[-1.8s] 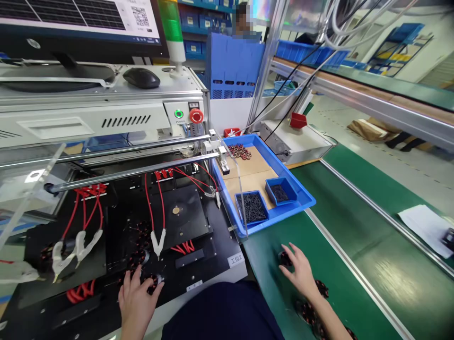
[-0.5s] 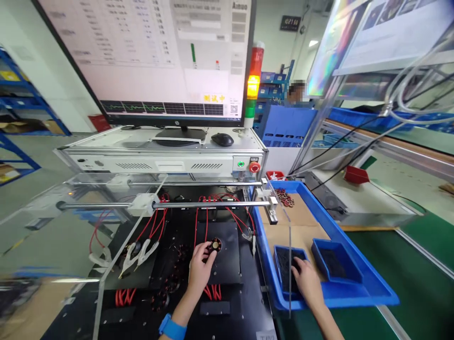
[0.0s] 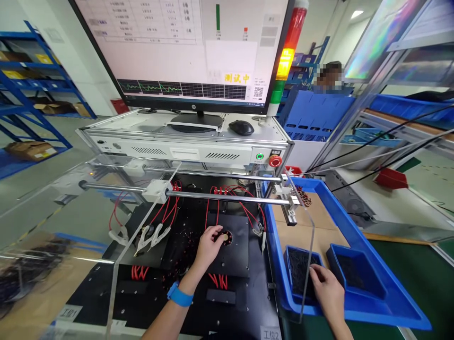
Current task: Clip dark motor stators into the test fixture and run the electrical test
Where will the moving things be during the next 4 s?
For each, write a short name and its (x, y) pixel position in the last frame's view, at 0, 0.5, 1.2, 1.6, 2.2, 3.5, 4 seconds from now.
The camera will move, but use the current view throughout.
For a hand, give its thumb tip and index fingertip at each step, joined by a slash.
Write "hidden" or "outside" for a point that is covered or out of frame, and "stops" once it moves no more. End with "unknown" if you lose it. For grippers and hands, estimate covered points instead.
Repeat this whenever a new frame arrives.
left hand: (222, 236)/(224, 229) (230, 228)/(232, 231) (228, 229)/(231, 231) (229, 229)/(231, 229) (228, 229)/(231, 229) (228, 247)/(221, 220) (229, 247)/(220, 222)
right hand: (311, 268)/(311, 269) (246, 230)/(244, 231) (231, 222)/(231, 223) (229, 223)/(231, 228) (235, 225)/(228, 222) (225, 231)/(225, 235) (226, 235)/(227, 237)

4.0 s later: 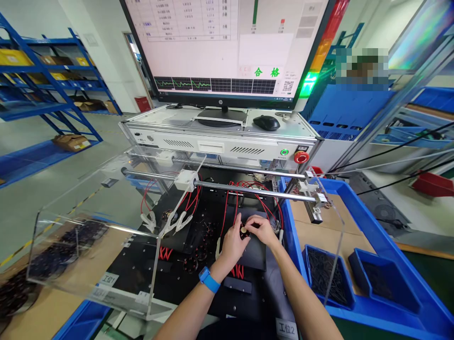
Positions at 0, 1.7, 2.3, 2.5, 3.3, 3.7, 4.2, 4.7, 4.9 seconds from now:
left hand: (247, 238)/(240, 214) (235, 239)/(242, 229) (257, 247)/(262, 248) (247, 245)/(249, 236) (249, 244)/(252, 246) (249, 244)/(252, 246) (248, 243)/(252, 246) (248, 244)/(251, 247) (231, 251)/(228, 231)
right hand: (246, 227)/(247, 229) (267, 216)/(276, 206) (261, 237)/(265, 227) (264, 244)/(269, 240) (254, 220)/(258, 223) (253, 220)/(258, 223) (266, 221)/(271, 227) (265, 221)/(270, 226) (268, 223)/(274, 225)

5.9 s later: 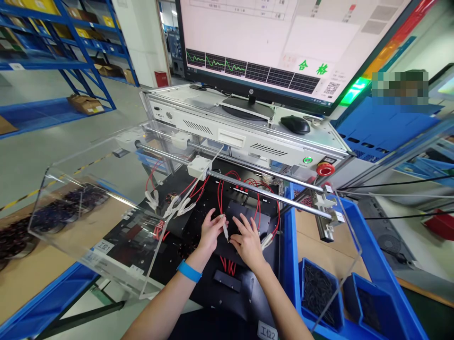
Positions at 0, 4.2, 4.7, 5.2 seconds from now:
dark motor stator: (172, 199) hidden hidden outside
bunch of dark motor stators: hidden (97, 201) (89, 199) (146, 267)
left hand: (225, 218)/(216, 209) (88, 206)/(91, 205) (67, 200)/(82, 193) (116, 260)/(124, 271)

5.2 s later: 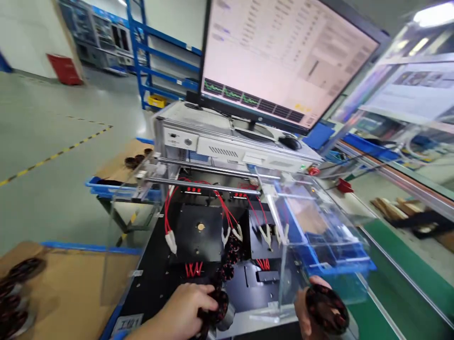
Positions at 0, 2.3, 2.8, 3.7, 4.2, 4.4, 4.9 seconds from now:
bunch of dark motor stators: (215, 309) (231, 285) stops
left hand: (196, 319)/(211, 323) (206, 233)/(206, 229) (206, 223)/(206, 222) stops

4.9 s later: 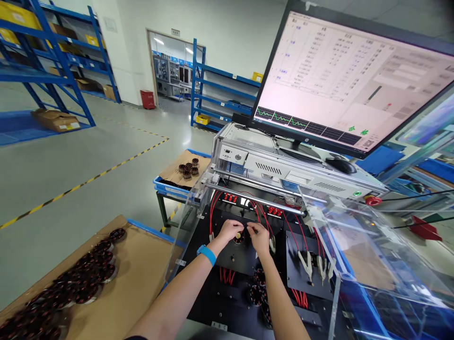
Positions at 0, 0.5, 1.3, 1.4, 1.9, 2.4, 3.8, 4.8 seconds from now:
left hand: (244, 228)/(245, 228) (243, 226)/(245, 226) (239, 242)/(236, 217) (239, 242)/(236, 218) (239, 243)/(236, 219) (239, 243)/(235, 222) (238, 229)/(241, 228) (237, 241)/(242, 242)
right hand: (249, 227)/(247, 224) (248, 225)/(243, 222) (243, 226)/(238, 231) (243, 227)/(241, 234) (241, 228)/(239, 232) (240, 233)/(239, 234) (244, 242)/(240, 230) (260, 229)/(265, 228)

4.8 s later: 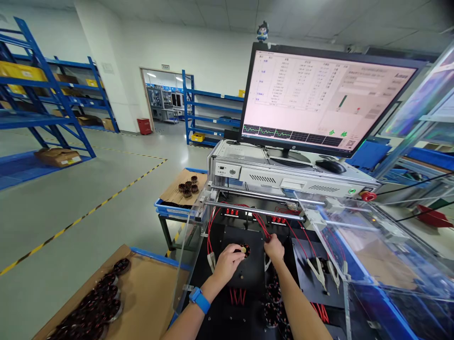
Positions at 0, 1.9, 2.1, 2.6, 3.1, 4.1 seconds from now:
white test clip on red wires: (211, 262) (211, 262) (211, 262) (211, 262) (211, 262) (230, 255)
left hand: (243, 256)/(248, 256) (253, 260)/(256, 264) (252, 260)/(256, 262) (252, 260)/(256, 263) (233, 273)/(240, 267) (231, 248)/(222, 249)
right hand: (266, 240)/(270, 238) (265, 238)/(262, 243) stops

